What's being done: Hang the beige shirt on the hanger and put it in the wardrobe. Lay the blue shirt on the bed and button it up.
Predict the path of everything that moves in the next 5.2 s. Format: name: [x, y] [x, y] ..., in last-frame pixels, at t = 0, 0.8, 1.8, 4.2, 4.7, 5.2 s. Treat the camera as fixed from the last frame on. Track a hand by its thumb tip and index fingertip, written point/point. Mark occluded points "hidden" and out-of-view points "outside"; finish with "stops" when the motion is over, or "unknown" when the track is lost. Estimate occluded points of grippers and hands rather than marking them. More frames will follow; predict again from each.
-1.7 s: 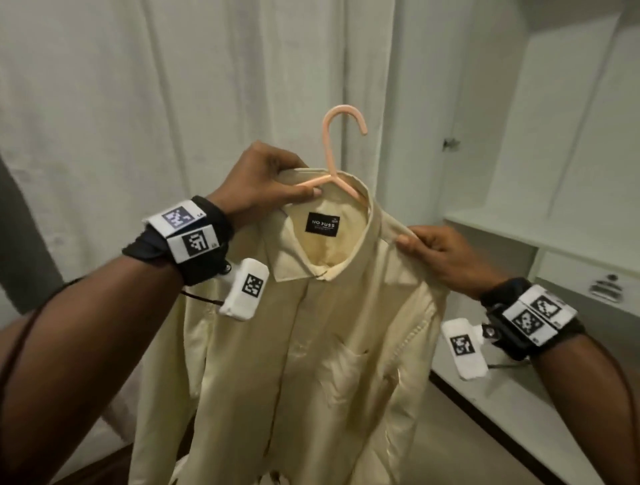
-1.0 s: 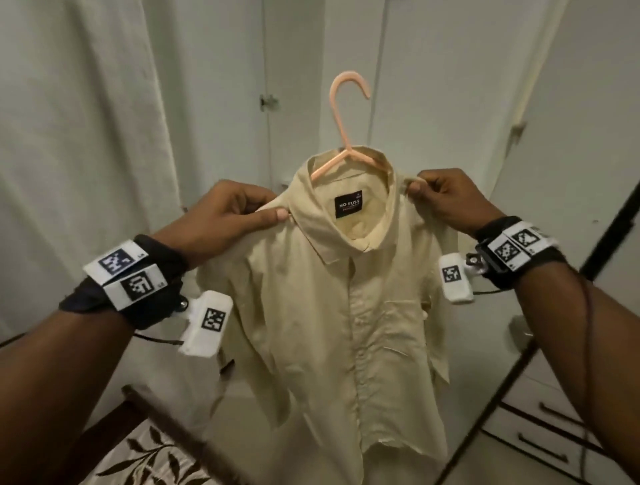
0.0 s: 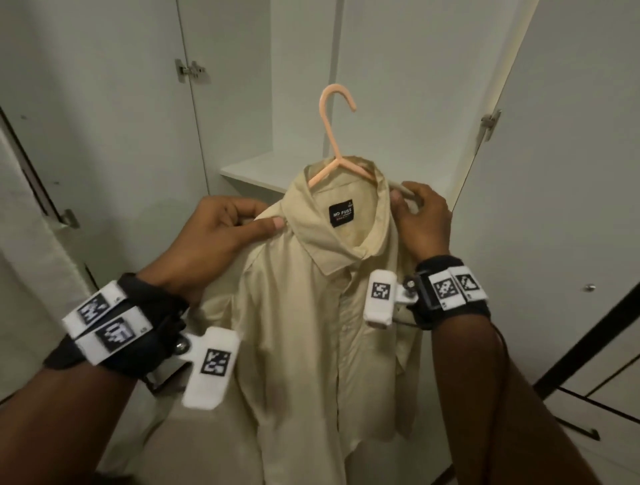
beige shirt: [315, 335] [353, 180] hidden [468, 87] hidden hidden
peach plastic hanger: [339, 160] [368, 68] hidden hidden hidden hidden
left hand: [283, 221]/[284, 229] [384, 115]/[386, 124] unknown
right hand: [393, 191]/[400, 185] [357, 138]/[363, 131] unknown

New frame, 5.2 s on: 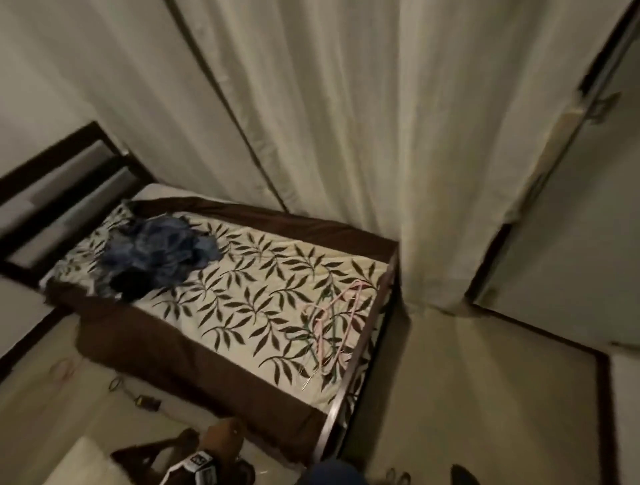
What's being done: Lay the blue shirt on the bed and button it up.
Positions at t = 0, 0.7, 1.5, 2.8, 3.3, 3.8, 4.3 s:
blue plaid shirt: [160, 250] [160, 250] [160, 250] [160, 250] [156, 249] [150, 248] [142, 246]

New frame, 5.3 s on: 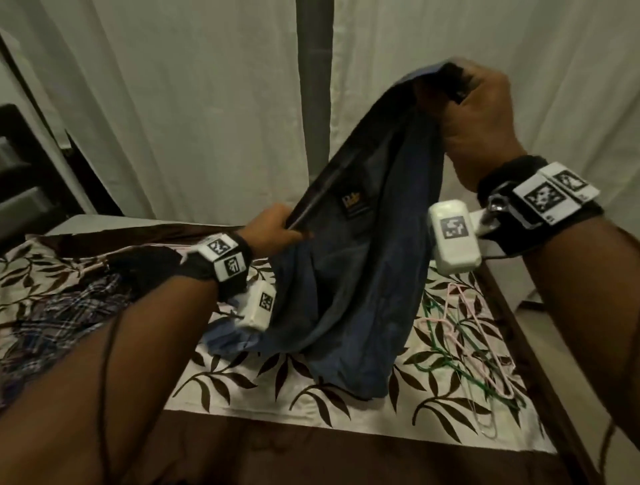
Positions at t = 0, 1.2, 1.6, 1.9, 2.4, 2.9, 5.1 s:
blue plaid shirt: [355, 265] [353, 251] [354, 274] [348, 248] [343, 321] [341, 347] [356, 365]
left hand: [308, 235]/[296, 236] [229, 122]/[260, 109] [263, 205]/[213, 192] unknown
right hand: [417, 80]/[413, 89] [527, 162]/[499, 151] unknown

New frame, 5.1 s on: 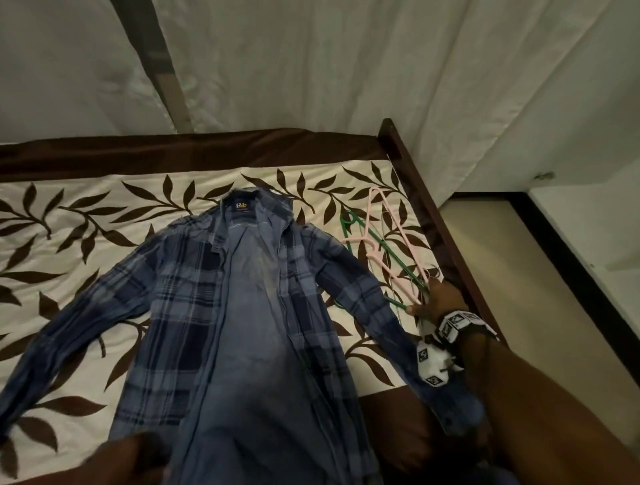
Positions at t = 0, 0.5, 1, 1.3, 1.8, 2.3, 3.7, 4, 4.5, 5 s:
blue plaid shirt: [250, 335] [250, 335] [250, 335] [250, 335] [260, 320] [235, 319] [252, 313] [239, 319] [237, 326] [238, 330]
pink plastic hanger: [390, 240] [411, 224] [269, 325] [285, 295] [336, 240] [282, 232] [194, 236] [190, 236] [197, 233] [197, 233]
right hand: [407, 311]/[428, 293] [454, 275]/[432, 290] [367, 402]/[351, 319] [307, 342]/[325, 260] [345, 283]/[363, 223] [303, 270]/[315, 213] [297, 186]/[303, 197] [274, 229]/[270, 235] [260, 239]/[270, 225] [260, 238]/[266, 239]

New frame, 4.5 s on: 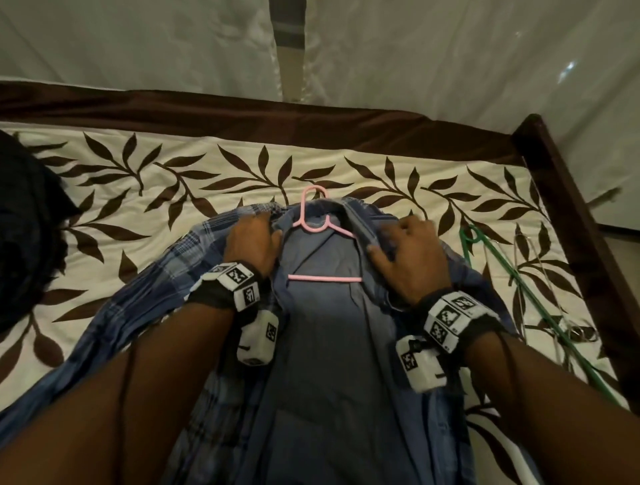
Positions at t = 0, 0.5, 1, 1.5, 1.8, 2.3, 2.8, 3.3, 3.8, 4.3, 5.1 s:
blue plaid shirt: [325, 345] [323, 349] [329, 353] [324, 353] [324, 352] [319, 354] [318, 357] [317, 361] stops
left hand: [278, 226]/[270, 221] [287, 239]/[275, 235] [297, 243]/[291, 222] [311, 244]/[308, 238] [346, 245]/[343, 239] [336, 250]/[344, 247] [331, 250]/[340, 246] [333, 254]/[335, 252] [334, 258]/[335, 257] [329, 262]/[331, 258] [325, 262]/[326, 257]
right hand: [372, 243]/[385, 227] [368, 241]/[373, 243] [382, 242]/[378, 241] [361, 260]/[377, 255] [357, 252]/[369, 242] [342, 259]/[357, 251] [341, 265]/[354, 254] [341, 270]/[356, 257] [344, 268]/[359, 258] [343, 266]/[356, 247] [340, 267]/[354, 244]

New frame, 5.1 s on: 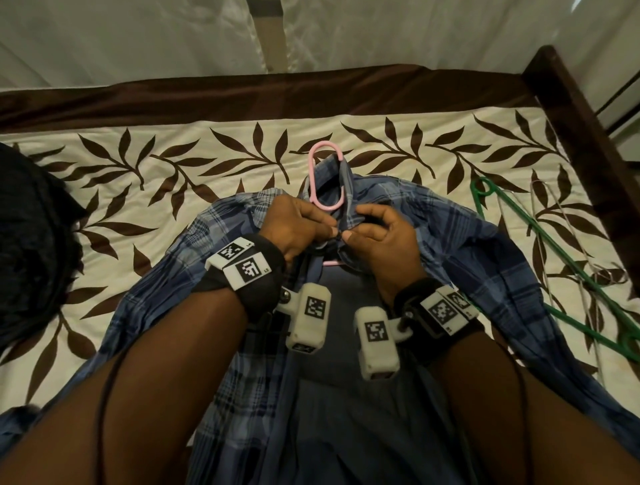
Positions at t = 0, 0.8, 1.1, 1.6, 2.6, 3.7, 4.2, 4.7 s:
left hand: [331, 232]/[331, 226] [343, 229]/[346, 200] [347, 231]/[363, 218] [345, 231]/[349, 225] [337, 241]/[337, 229] [328, 240]/[322, 221] [328, 234]/[320, 220] [325, 239]/[323, 219]
right hand: [346, 234]/[358, 210] [341, 243]/[359, 215] [344, 239]/[366, 225] [351, 234]/[356, 233] [344, 244]/[348, 243] [345, 236]/[341, 230] [341, 240]/[339, 229] [337, 238]/[338, 235]

